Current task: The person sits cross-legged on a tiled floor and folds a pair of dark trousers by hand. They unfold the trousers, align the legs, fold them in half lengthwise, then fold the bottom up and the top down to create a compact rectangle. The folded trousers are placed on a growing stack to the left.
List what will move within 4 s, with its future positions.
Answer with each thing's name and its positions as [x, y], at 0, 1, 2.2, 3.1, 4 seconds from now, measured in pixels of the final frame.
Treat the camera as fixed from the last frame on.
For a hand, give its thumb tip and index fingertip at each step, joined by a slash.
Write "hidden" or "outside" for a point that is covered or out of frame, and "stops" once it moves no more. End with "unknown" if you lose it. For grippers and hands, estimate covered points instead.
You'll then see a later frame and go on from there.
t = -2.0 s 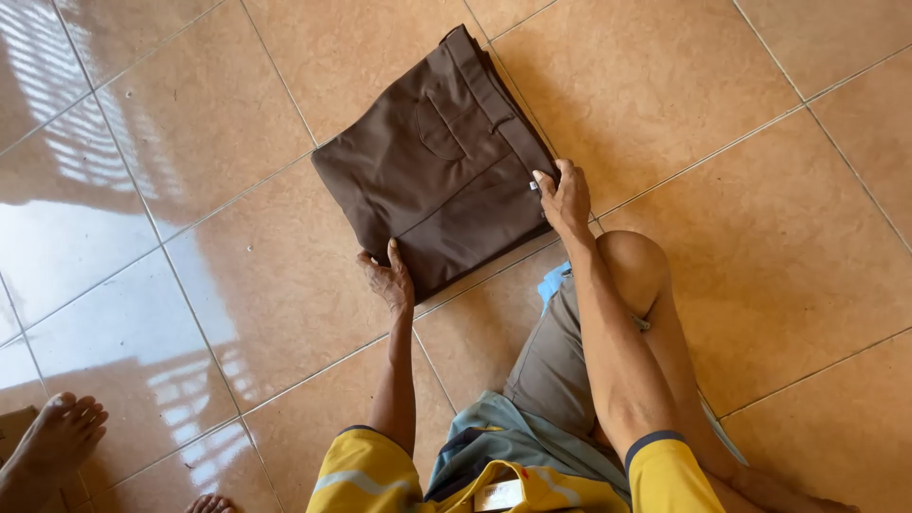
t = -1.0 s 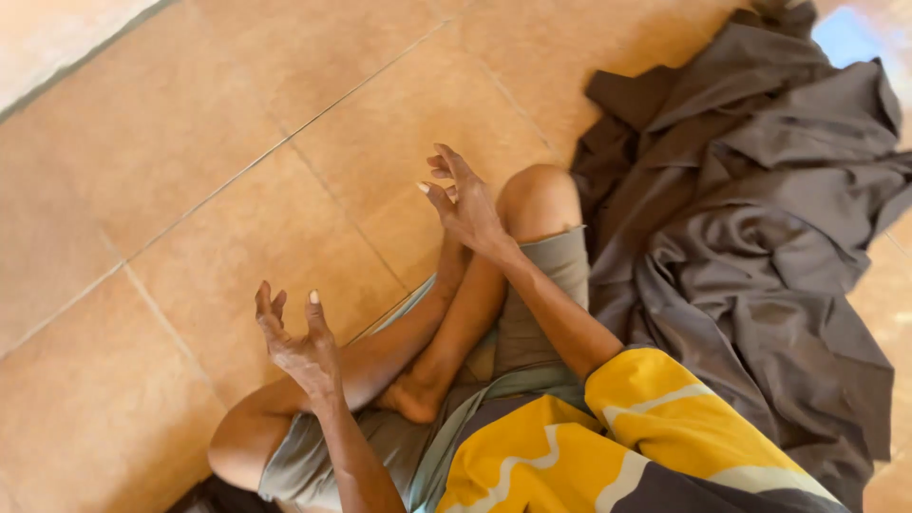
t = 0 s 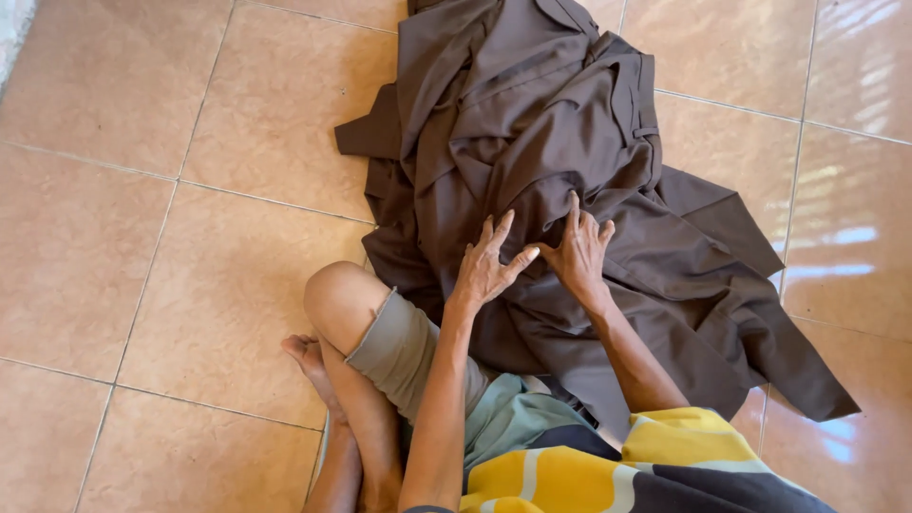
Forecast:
dark brown trousers: [556, 150] [534, 205] [199, 430] outside [187, 511]
left hand: [538, 254]/[513, 210] [456, 234]/[451, 227] outside [278, 490]/outside outside
right hand: [536, 249]/[577, 193] [463, 280]/[463, 256] [313, 398]/[248, 368] [217, 450]/[207, 447] [274, 483]/[275, 443]

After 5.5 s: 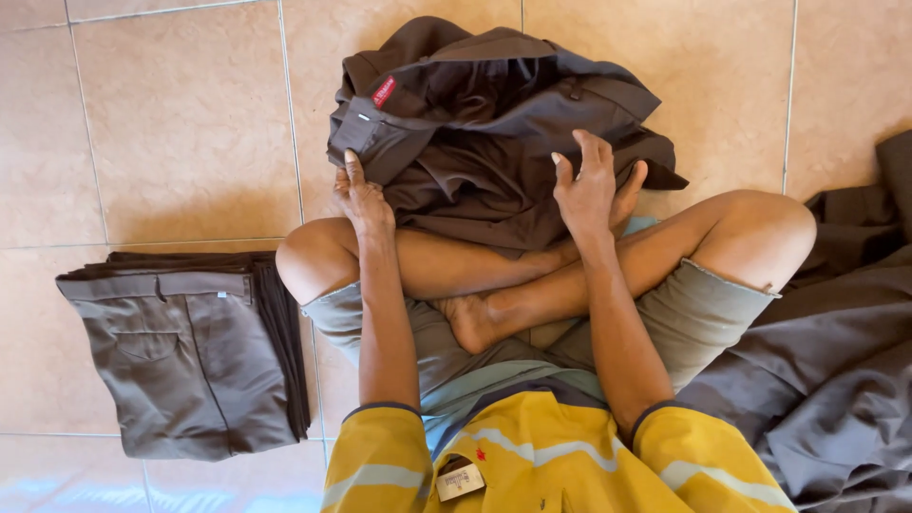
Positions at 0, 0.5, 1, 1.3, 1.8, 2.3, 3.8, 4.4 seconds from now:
dark brown trousers: [492, 135] [482, 129] [488, 134] [495, 134] [511, 132] [510, 119] [467, 112] [487, 109]
left hand: [349, 153]/[361, 161] [363, 153]/[376, 169] [361, 148]/[375, 167] [367, 147]/[379, 164] [404, 80]/[409, 80] [554, 132]/[558, 111] [202, 169]/[199, 171] [203, 166]/[203, 170]
right hand: [561, 155]/[577, 136] [546, 160]/[573, 128] [553, 190]/[565, 165] [560, 218]/[558, 183] [572, 199]/[581, 181] [559, 167]/[564, 144] [601, 125]/[640, 106] [559, 141]/[554, 108]

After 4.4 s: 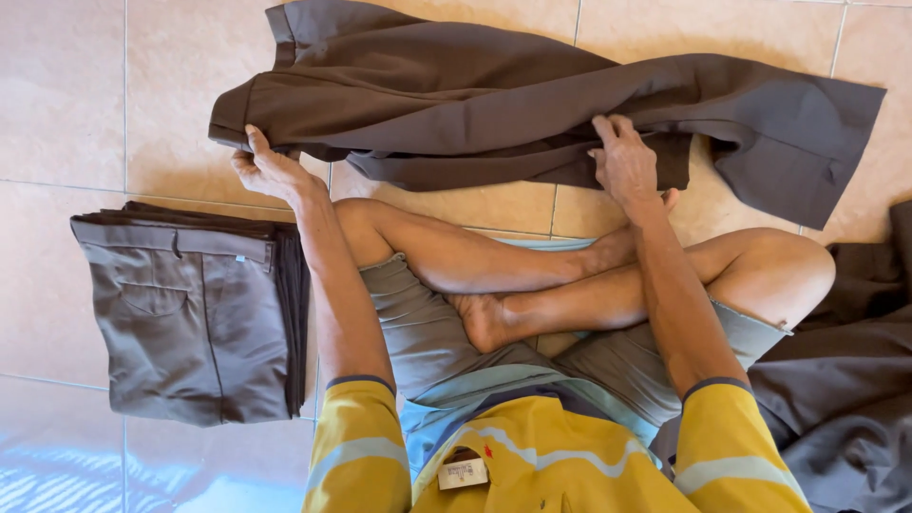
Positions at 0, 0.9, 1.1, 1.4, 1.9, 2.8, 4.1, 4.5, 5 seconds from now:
dark brown trousers: [534, 111] [511, 111] [514, 109] [533, 95] [546, 97] [538, 102] [553, 113] [571, 100] [447, 122]
left hand: [248, 126]/[245, 131] [232, 147]/[233, 155] [232, 151]/[232, 159] [263, 127]/[259, 137] [263, 143]/[265, 165] [259, 153]/[258, 166] [396, 105]/[353, 86] [521, 108]/[543, 89] [308, 109]/[312, 79]
right hand: [596, 153]/[597, 120] [592, 188]/[597, 136] [599, 177]/[590, 151] [676, 158]/[686, 117] [607, 79]/[623, 26] [681, 47]/[678, 37] [630, 137]/[634, 140] [615, 149]/[619, 145] [623, 144]/[617, 129]

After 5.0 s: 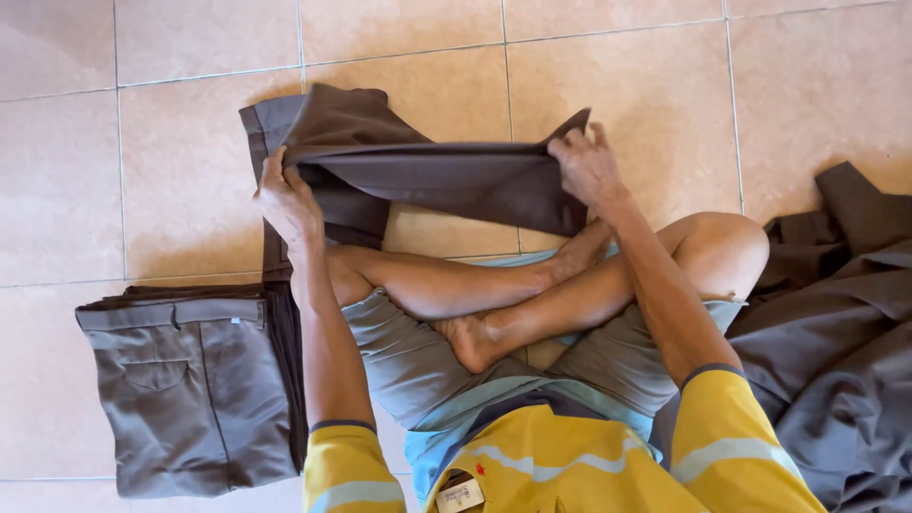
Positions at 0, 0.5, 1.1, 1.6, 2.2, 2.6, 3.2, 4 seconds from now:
dark brown trousers: [406, 168] [437, 110] [420, 150] [427, 155] [415, 145] [420, 149] [422, 151] [411, 151]
left hand: [283, 174]/[284, 149] [309, 201]/[310, 178] [411, 205]/[400, 177] [411, 161]/[397, 149] [381, 190]/[366, 171] [398, 194]/[375, 167] [463, 218]/[435, 163] [466, 217]/[436, 163]
right hand: [564, 164]/[555, 153] [637, 128]/[625, 131] [597, 166]/[603, 164] [642, 151]/[653, 146] [632, 153]/[644, 155] [631, 149]/[643, 152] [623, 139]/[626, 133] [598, 156]/[616, 157]

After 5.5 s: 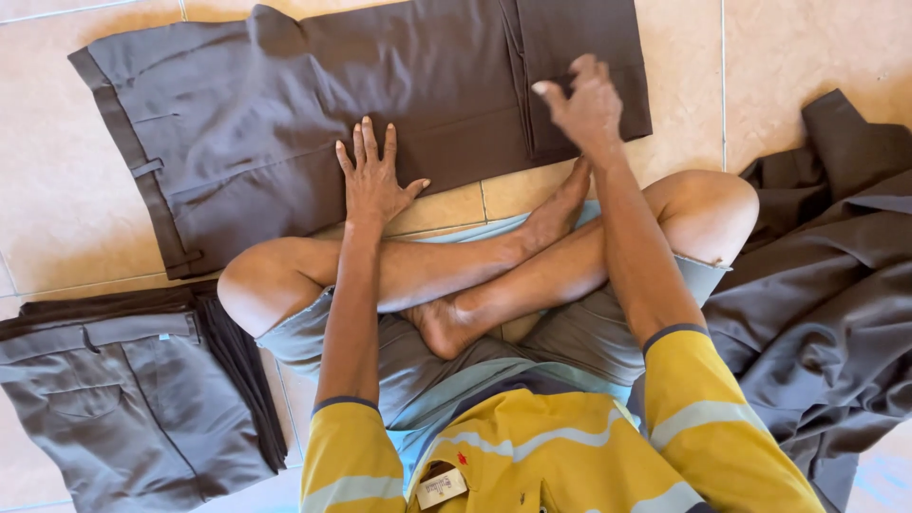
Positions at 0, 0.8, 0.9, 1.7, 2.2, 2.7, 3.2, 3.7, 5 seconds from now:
dark brown trousers: [363, 121] [381, 110] [381, 108] [344, 114] [362, 110] [370, 108] [361, 109] [361, 111] [411, 92]
left hand: [425, 182]/[390, 125] [507, 126]/[499, 123] [544, 124]/[517, 123] [399, 163]/[371, 158] [403, 130]/[390, 128] [400, 142]/[366, 126] [422, 132]/[377, 128] [376, 135]/[335, 137] [450, 158]/[431, 137]
right hand: [539, 80]/[573, 71] [558, 94]/[548, 82] [560, 101]/[547, 81] [604, 69]/[607, 71] [566, 66]/[590, 77] [567, 80]/[585, 77] [587, 62]/[585, 84] [561, 77]/[570, 72] [618, 51]/[633, 47]

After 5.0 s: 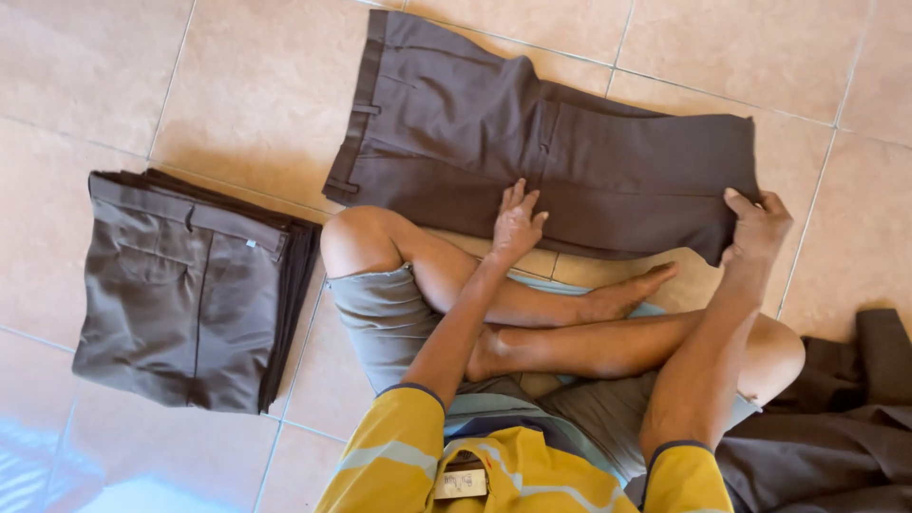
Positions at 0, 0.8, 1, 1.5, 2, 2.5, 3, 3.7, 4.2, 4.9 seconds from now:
dark brown trousers: [542, 150] [480, 130] [480, 131] [477, 135] [525, 150] [529, 153] [523, 95] [544, 144] [566, 142] [597, 150]
left hand: [543, 214]/[537, 191] [504, 227]/[512, 240] [516, 238]/[519, 238] [467, 193]/[462, 208] [501, 197]/[481, 203] [469, 159]/[441, 150] [500, 58]/[516, 25] [532, 223]/[530, 203] [535, 244]/[533, 235] [517, 231]/[515, 227]
right hand: [726, 190]/[739, 192] [558, 198]/[569, 202] [544, 205]/[558, 210] [544, 209]/[558, 212] [592, 216]/[613, 218] [592, 214]/[614, 213] [596, 195]/[613, 217] [606, 221]/[603, 228] [638, 198]/[669, 181] [599, 210]/[629, 191]

